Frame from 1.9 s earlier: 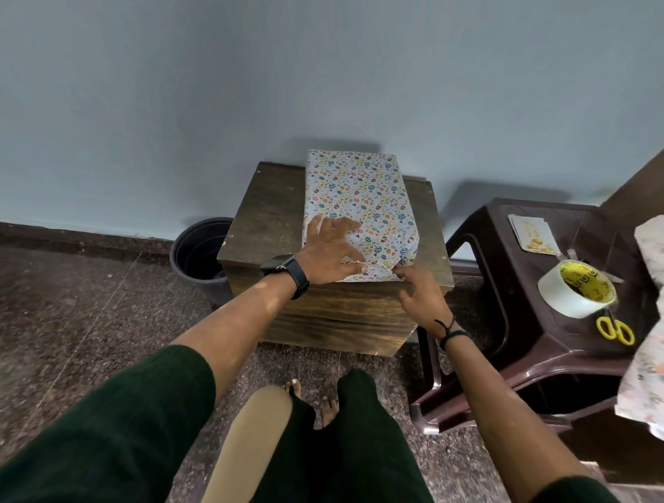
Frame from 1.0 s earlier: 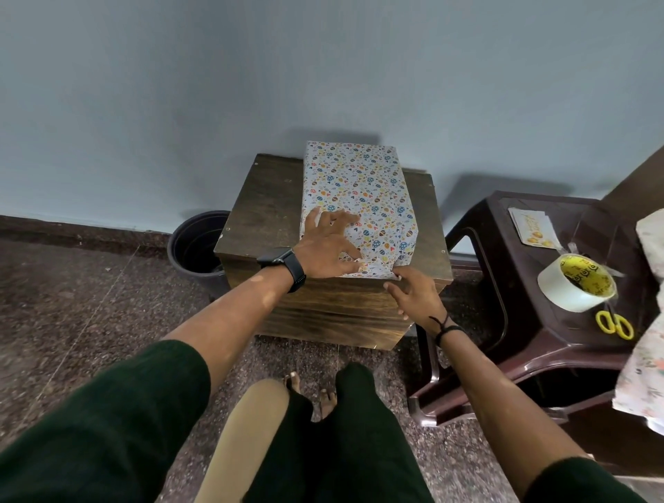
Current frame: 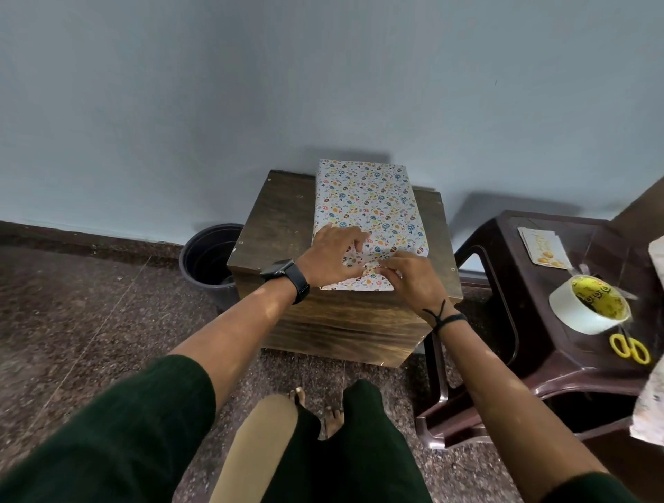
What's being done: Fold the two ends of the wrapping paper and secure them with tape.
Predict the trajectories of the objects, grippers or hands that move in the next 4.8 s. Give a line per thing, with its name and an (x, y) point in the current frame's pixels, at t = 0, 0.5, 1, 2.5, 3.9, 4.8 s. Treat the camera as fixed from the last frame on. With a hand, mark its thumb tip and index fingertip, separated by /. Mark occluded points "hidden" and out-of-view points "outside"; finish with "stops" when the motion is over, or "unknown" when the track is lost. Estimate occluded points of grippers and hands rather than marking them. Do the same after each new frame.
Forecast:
left hand: (363, 268)/(362, 249) (362, 259)/(361, 247) (359, 249)/(356, 246) (366, 247)/(373, 239) (365, 246)/(372, 238) (374, 258)/(362, 249)
right hand: (377, 267)/(380, 271) (377, 254)/(388, 257) (376, 253)/(387, 257) (369, 287)/(361, 291) (424, 276)/(419, 272) (385, 251)/(390, 245)

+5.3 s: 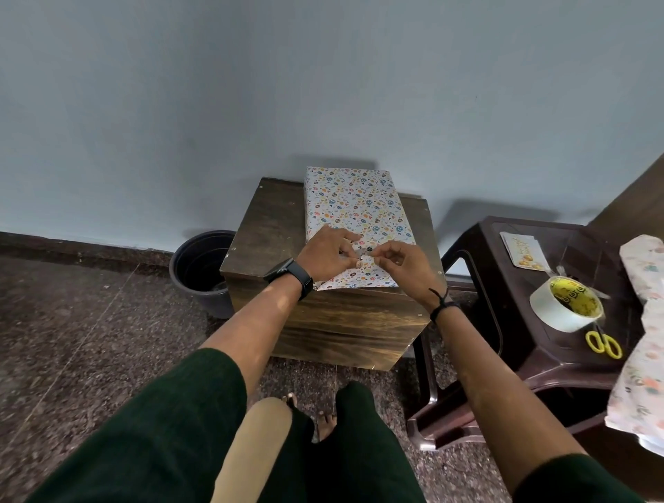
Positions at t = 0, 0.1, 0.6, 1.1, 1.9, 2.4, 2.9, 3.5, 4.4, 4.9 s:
left hand: (360, 258)/(359, 259) (360, 259)/(359, 260) (361, 263)/(358, 263) (360, 263)/(357, 262) (361, 266)/(360, 261) (359, 259)/(352, 250) (360, 252)/(350, 244) (355, 251)/(359, 238) stops
right hand: (375, 259)/(372, 256) (375, 258)/(373, 254) (378, 259)/(372, 257) (370, 269)/(368, 262) (369, 262)/(370, 263) (370, 249)/(370, 252) (372, 251)/(387, 252) (383, 248)/(404, 253) (604, 308)/(596, 298) (541, 272)/(555, 272)

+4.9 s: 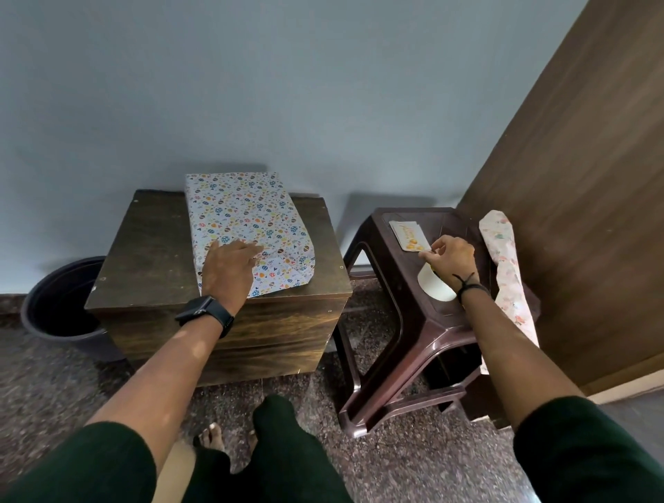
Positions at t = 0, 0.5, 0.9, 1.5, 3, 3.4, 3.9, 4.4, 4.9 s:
strip of clear tape: hidden hidden (434, 248) (411, 234) (269, 254) (265, 259) (263, 259) (267, 259) (269, 257)
left hand: (248, 259)/(258, 248) (248, 261)/(258, 252) (249, 263)/(258, 252) (251, 261)/(259, 250) (252, 257)/(260, 244) (247, 265)/(257, 252) (246, 264)/(257, 250) (259, 270)/(257, 251) (258, 273)/(259, 253)
right hand: (421, 252)/(432, 251) (433, 253)/(439, 248) (431, 250)/(441, 246) (415, 237)/(411, 237) (266, 263)/(279, 238) (265, 267)/(277, 248) (263, 264)/(275, 254) (261, 261)/(283, 255) (269, 261)/(285, 252)

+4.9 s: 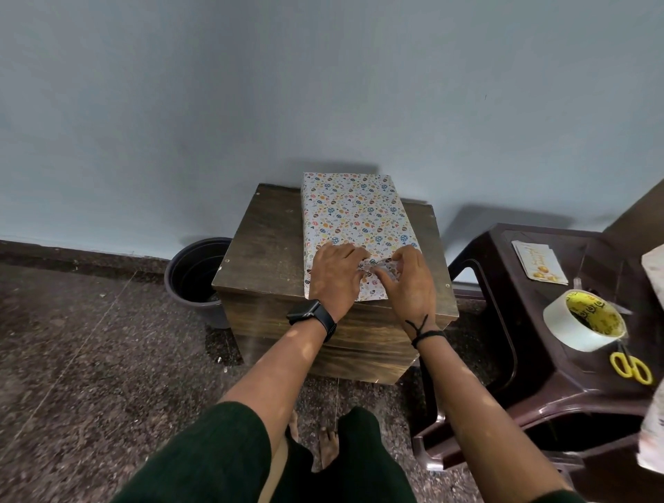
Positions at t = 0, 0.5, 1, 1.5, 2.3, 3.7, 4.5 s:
box wrapped in patterned paper: (358, 232) (358, 233) (357, 233) (357, 234) (356, 233) (357, 234) (364, 245)
left hand: (361, 279)/(365, 259) (361, 276)/(360, 260) (359, 278)/(360, 263) (353, 283)/(361, 261) (354, 281)/(361, 260) (363, 270)/(354, 248) (345, 277)/(352, 267)
right hand: (374, 268)/(393, 261) (367, 263)/(374, 259) (367, 257)/(372, 258) (368, 251)/(373, 256) (375, 242)/(376, 246) (382, 261)/(388, 233) (377, 282)/(386, 263)

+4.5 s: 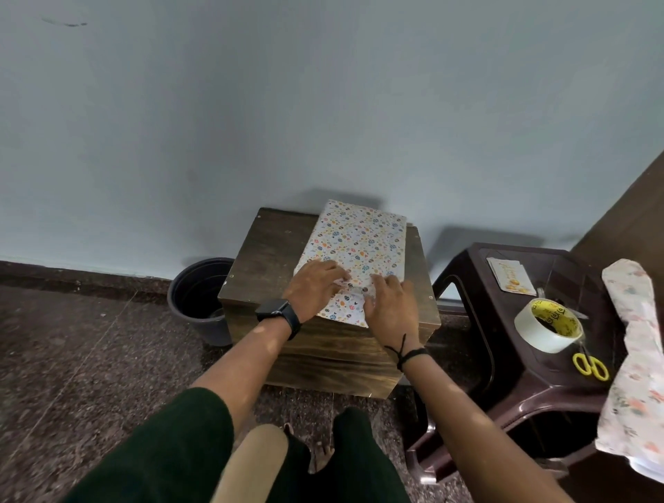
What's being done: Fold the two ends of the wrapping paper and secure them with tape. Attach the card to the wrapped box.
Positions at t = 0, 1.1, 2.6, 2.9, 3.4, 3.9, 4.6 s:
box wrapped in patterned paper: (355, 259) (344, 268) (339, 245) (336, 265) (336, 267) (340, 265) (347, 265)
left hand: (339, 288)/(344, 280) (307, 272)/(293, 251) (279, 250)/(275, 231) (278, 260)/(274, 256) (283, 263)/(264, 262) (279, 260)/(275, 256) (418, 285)/(419, 259)
right hand: (366, 292)/(374, 275) (358, 272)/(367, 263) (398, 247)/(400, 245) (395, 264)/(399, 258) (395, 258)/(406, 256) (396, 261)/(409, 257) (472, 275)/(479, 270)

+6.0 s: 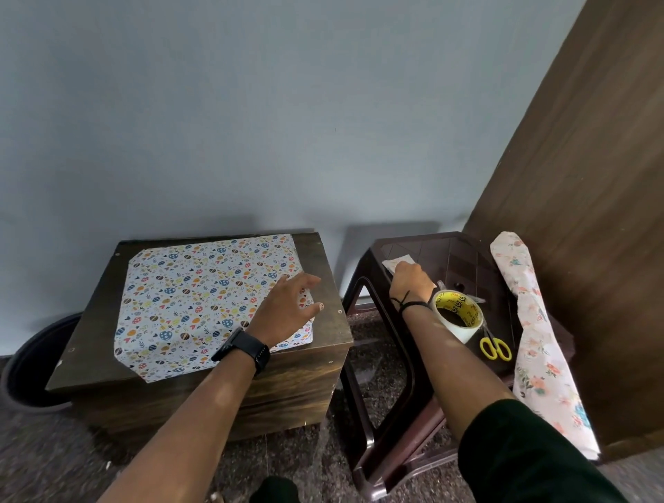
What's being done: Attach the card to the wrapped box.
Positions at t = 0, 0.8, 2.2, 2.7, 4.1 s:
white card with gold print: (399, 264) (214, 268) (192, 281) (195, 283) (197, 283)
left hand: (322, 302)/(320, 279) (207, 281)/(193, 263) (177, 305)/(174, 281) (179, 304)/(180, 274) (281, 318)/(266, 279)
right hand: (407, 276)/(402, 275) (240, 272)/(233, 261) (202, 292)/(216, 278) (199, 296)/(212, 271) (432, 283)/(446, 290)

